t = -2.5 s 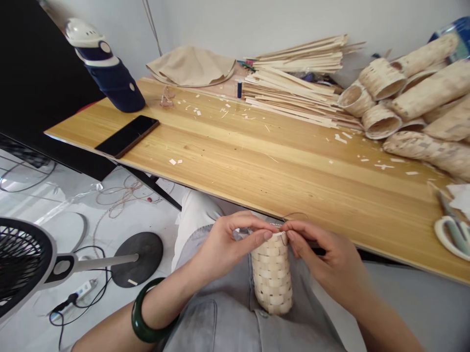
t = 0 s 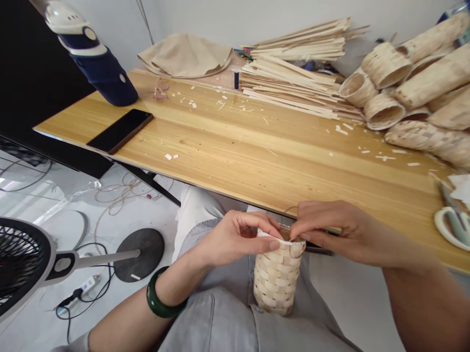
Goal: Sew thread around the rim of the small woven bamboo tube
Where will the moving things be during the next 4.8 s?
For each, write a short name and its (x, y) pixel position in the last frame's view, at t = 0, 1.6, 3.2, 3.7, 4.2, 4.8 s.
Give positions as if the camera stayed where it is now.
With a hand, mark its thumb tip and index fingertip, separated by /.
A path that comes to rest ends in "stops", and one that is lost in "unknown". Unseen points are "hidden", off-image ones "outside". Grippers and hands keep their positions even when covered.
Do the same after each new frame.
small woven bamboo tube: (277, 273) (231, 213) (235, 231) (237, 237) (247, 251) (246, 254)
thin brown thread with needle: (292, 208) hidden hidden hidden (263, 227) (262, 232)
left hand: (286, 246)/(284, 246) (220, 185)/(219, 189) (238, 202)/(238, 206) (241, 207)/(238, 212) (251, 218)/(250, 222) (253, 224)/(252, 224)

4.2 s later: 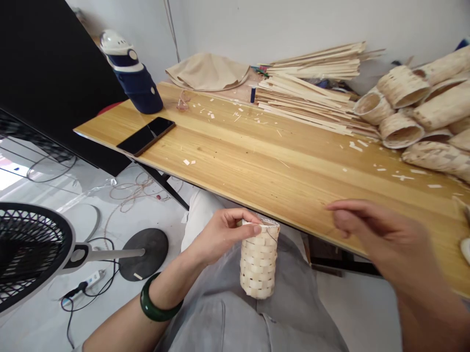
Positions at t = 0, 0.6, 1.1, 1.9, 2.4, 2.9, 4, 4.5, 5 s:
small woven bamboo tube: (259, 259) (258, 262) (261, 266) (255, 259) (252, 257) (255, 260) (238, 220) (235, 221) (257, 262)
thin brown thread with needle: (275, 238) (275, 242) (278, 249) (268, 227) (272, 235) (276, 242) hidden hidden (275, 239)
left hand: (264, 227)/(262, 231) (267, 233)/(265, 233) (271, 243)/(272, 242) (267, 221)/(265, 225) (261, 219)/(259, 223) (269, 252)/(273, 253) (232, 191)/(231, 194) (228, 191)/(226, 198) (268, 228)/(265, 231)
right hand: (320, 214)/(314, 214) (282, 226)/(272, 235) (276, 236)/(271, 245) (274, 225)/(269, 223) unknown

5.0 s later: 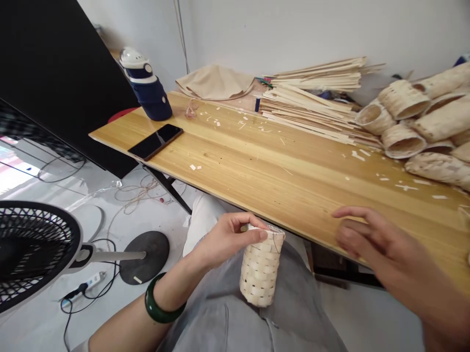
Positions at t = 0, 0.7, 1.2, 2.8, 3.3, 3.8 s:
small woven bamboo tube: (261, 267) (259, 271) (262, 272) (260, 266) (255, 247) (255, 252)
thin brown thread with needle: (278, 244) (277, 249) (279, 256) (274, 214) (296, 291) (343, 236)
left hand: (271, 233)/(268, 236) (270, 243)/(269, 242) (272, 249)/(274, 249) (271, 232)/(269, 234) (274, 230)/(275, 236) (270, 249)/(271, 250)
right hand: (330, 226)/(326, 223) (284, 236)/(276, 243) (280, 242)/(280, 254) (278, 231)/(271, 229) (303, 309)/(291, 328) (386, 240)/(369, 230)

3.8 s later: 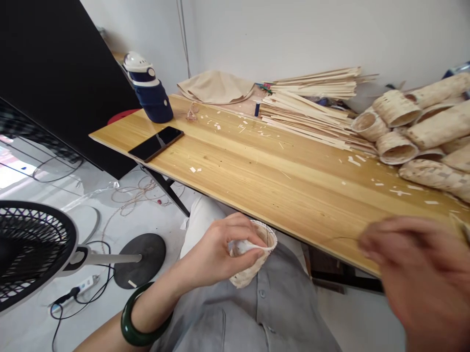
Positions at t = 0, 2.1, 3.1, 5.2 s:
small woven bamboo tube: (254, 254) (268, 266) (268, 266) (277, 265)
thin brown thread with needle: (339, 239) (318, 238) (281, 239) (319, 225)
left hand: (268, 251)/(270, 252) (274, 234)/(271, 238) (256, 235)/(267, 231) (278, 229)/(271, 239)
right hand: (380, 243)/(364, 233) (340, 242)/(332, 239) (282, 237)/(274, 241) unknown

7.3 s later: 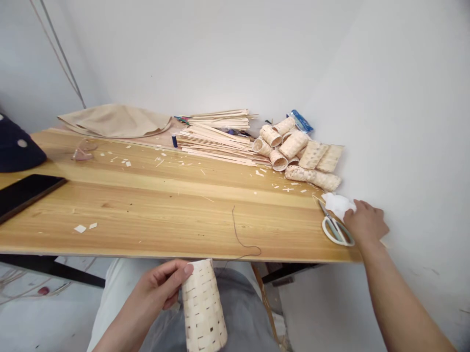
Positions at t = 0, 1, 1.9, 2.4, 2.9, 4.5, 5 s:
small woven bamboo tube: (203, 306) (202, 307) (202, 307) (195, 284) (201, 311) (202, 312) (194, 315)
white tissue: (340, 204) (299, 210) hidden hidden (335, 219) hidden hidden
white-handled scissors: (333, 224) (333, 224) (333, 224) (333, 224) hidden hidden (229, 294)
left hand: (196, 262)/(188, 288) (194, 263)/(187, 289) (193, 262)/(186, 287) (190, 264)/(186, 284) (190, 267)/(185, 288) (195, 271)/(201, 271) (186, 268)/(189, 284)
right hand: (346, 208)/(346, 209) (329, 197)/(315, 201) unknown

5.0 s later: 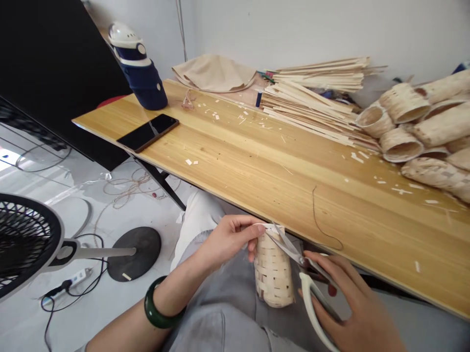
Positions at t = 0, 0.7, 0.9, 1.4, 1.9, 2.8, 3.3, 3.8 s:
white-handled scissors: (305, 269) (296, 266) stops
left hand: (270, 226)/(267, 239) (267, 227)/(264, 241) (266, 227)/(263, 241) (268, 227)/(259, 244) (270, 230)/(259, 246) (270, 229)/(268, 243) (272, 230)/(261, 246) (270, 231)/(264, 245)
right hand: (314, 283)/(308, 255) (302, 281)/(296, 252) (305, 285)/(299, 256) (298, 279)/(294, 248) (301, 279)/(292, 259) (291, 284)/(295, 248) (294, 280)/(297, 245) (291, 280)/(296, 251)

